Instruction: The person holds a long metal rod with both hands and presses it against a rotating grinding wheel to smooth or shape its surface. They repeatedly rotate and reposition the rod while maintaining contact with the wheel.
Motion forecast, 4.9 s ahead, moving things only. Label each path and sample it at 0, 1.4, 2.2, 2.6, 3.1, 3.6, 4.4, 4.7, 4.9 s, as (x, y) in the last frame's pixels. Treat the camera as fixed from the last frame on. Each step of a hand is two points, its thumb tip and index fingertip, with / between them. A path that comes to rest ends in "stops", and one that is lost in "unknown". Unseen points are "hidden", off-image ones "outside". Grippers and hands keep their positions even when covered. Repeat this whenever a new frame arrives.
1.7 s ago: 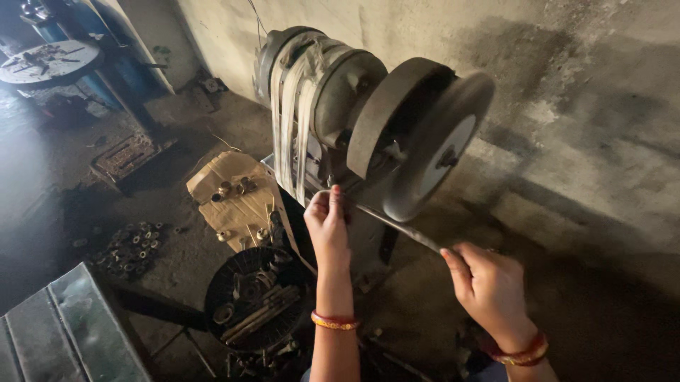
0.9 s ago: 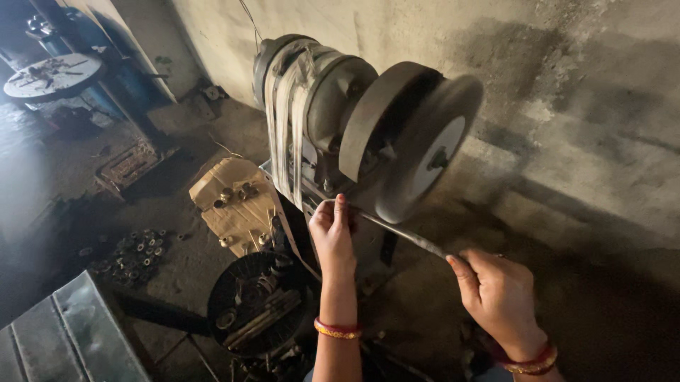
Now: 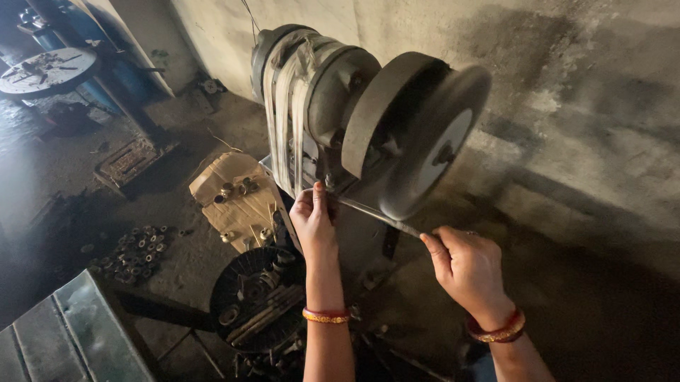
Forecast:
long metal rod: (389, 221) (418, 232) (389, 219) (398, 223) (435, 241) (425, 238) (390, 218) (386, 216) (392, 219)
left hand: (317, 184)/(328, 197) (349, 193)/(357, 203) (318, 187)/(328, 197) (327, 187)/(336, 193) (362, 197)/(369, 201) (351, 195)/(361, 197) (323, 186)/(333, 188) (319, 186)/(327, 187) (325, 186)/(335, 186)
right hand: (422, 235)/(434, 245) (459, 255)/(475, 262) (424, 235)/(438, 242) (435, 242)/(447, 237) (472, 265)/(485, 262) (458, 264)/(474, 258) (423, 235)/(436, 233) (419, 232)/(430, 231) (427, 237)/(439, 232)

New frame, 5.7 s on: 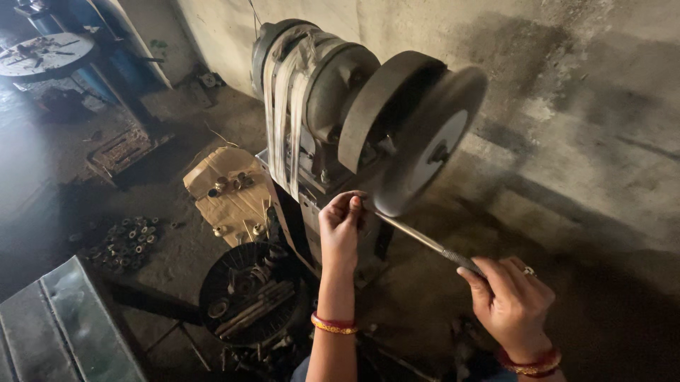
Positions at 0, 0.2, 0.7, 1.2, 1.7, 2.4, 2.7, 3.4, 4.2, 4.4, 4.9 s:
long metal rod: (427, 241) (432, 242) (432, 240) (425, 240) (419, 238) (388, 220) (381, 216) (405, 229) (429, 241) (428, 241) (405, 230)
left hand: (359, 195)/(366, 196) (364, 198)/(371, 199) (360, 196)/(370, 202) (354, 194)/(360, 197) (350, 194)/(356, 194) (324, 187)/(331, 184) (316, 185)/(324, 186) (338, 190)/(345, 190) (362, 200)/(366, 200) (361, 201)/(364, 201) (338, 195)/(342, 192)
right hand: (460, 267)/(476, 259) (470, 270)/(486, 263) (469, 265)/(484, 262) (461, 267)/(476, 258) (455, 264)/(470, 252) (425, 236)/(438, 232) (414, 231)/(426, 226) (441, 251)/(455, 246) (470, 268)/(482, 258) (470, 267)/(482, 257) (445, 248)/(454, 240)

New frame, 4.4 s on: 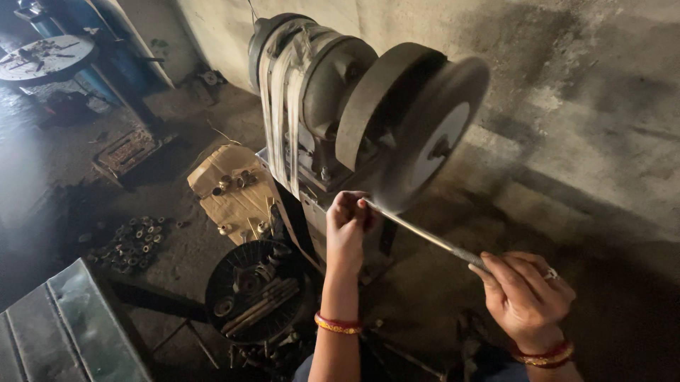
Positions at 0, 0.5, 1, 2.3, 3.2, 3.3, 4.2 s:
long metal rod: (431, 238) (407, 226) (391, 217) (440, 235) (439, 238) (438, 238) (390, 219)
left hand: (363, 197)/(366, 197) (339, 192)/(344, 189) (326, 190)/(331, 187) (369, 199)/(369, 197) (369, 196)/(372, 202) (369, 195)/(372, 202) (324, 188)/(331, 190)
right hand: (475, 264)/(487, 253) (448, 245)/(458, 236) (429, 233)/(440, 225) (483, 250)/(490, 254) (480, 261)/(493, 256) (477, 264)/(493, 258) (426, 236)/(438, 233)

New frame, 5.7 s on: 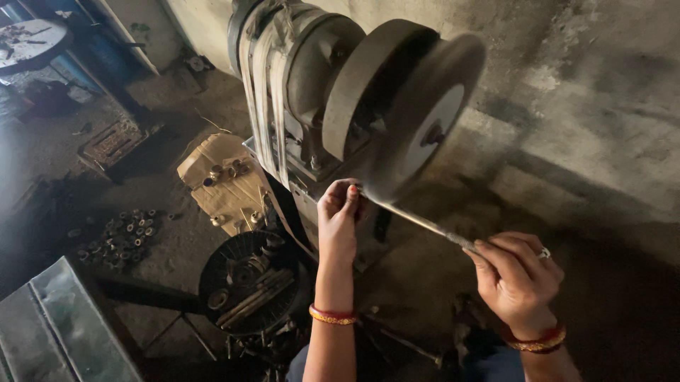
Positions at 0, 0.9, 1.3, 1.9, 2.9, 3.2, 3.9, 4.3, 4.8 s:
long metal rod: (425, 223) (382, 206) (378, 203) (374, 200) (385, 204) (381, 202) (402, 212) (417, 224) (428, 233)
left hand: (355, 184)/(361, 185) (315, 178)/(322, 176) (314, 178)/(316, 170) (322, 191)/(314, 163) (327, 176)/(327, 163) (327, 176)/(324, 163) (334, 180)/(341, 169) (348, 186)/(356, 178) (357, 194)/(356, 184)
right hand: (466, 246)/(479, 242) (420, 221)/(430, 218) (411, 219)/(422, 214) (407, 219)/(420, 214) (422, 226)/(430, 223) (420, 217)/(423, 219) (444, 231)/(450, 244) (462, 244)/(470, 257) (473, 263)/(475, 265)

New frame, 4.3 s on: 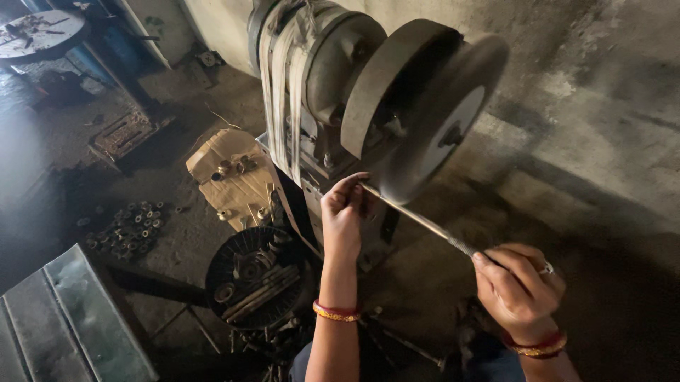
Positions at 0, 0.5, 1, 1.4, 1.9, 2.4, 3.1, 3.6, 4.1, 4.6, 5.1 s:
long metal rod: (429, 225) (440, 234) (420, 220) (435, 233) (441, 237) stops
right hand: (474, 247)/(483, 260) (485, 266)/(487, 269) (474, 246)/(468, 250) (480, 263)/(488, 262) (474, 270)/(488, 259) (477, 273)/(495, 260) (463, 275)/(484, 261) (464, 269)/(486, 260) (468, 267)/(489, 260) (458, 272)/(479, 259) (464, 271)/(479, 257)

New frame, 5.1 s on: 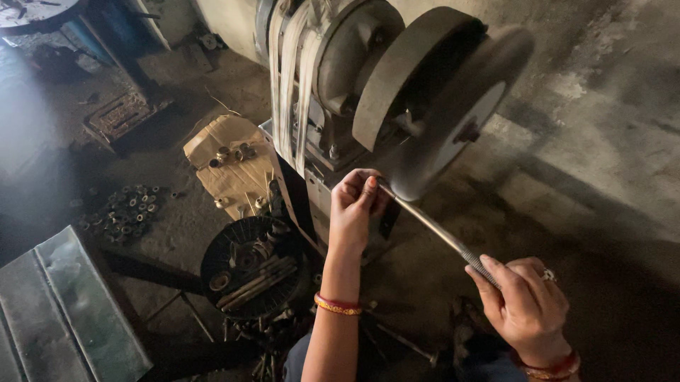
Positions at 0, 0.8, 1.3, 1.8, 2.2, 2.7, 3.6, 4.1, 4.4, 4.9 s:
long metal rod: (446, 236) (446, 235) (446, 232) (427, 217) (416, 211) (450, 230) (427, 214) (425, 213) (405, 204) (400, 199)
left hand: (374, 175)/(380, 178) (375, 174)/(381, 178) (375, 177)/(382, 174) (360, 170)/(369, 168) (348, 166)/(357, 163) (379, 176)/(385, 180) (358, 171)/(365, 170) (357, 172)/(364, 169) (340, 168)/(348, 164) (335, 168)/(342, 165)
right hand: (468, 270)/(485, 256) (474, 265)/(485, 257) (467, 263)/(484, 253) (457, 246)/(474, 236) (446, 235)/(461, 226) (488, 247)/(495, 247) (461, 237)/(475, 229) (455, 238)/(471, 228) (436, 224)/(449, 214) (431, 214)/(453, 212)

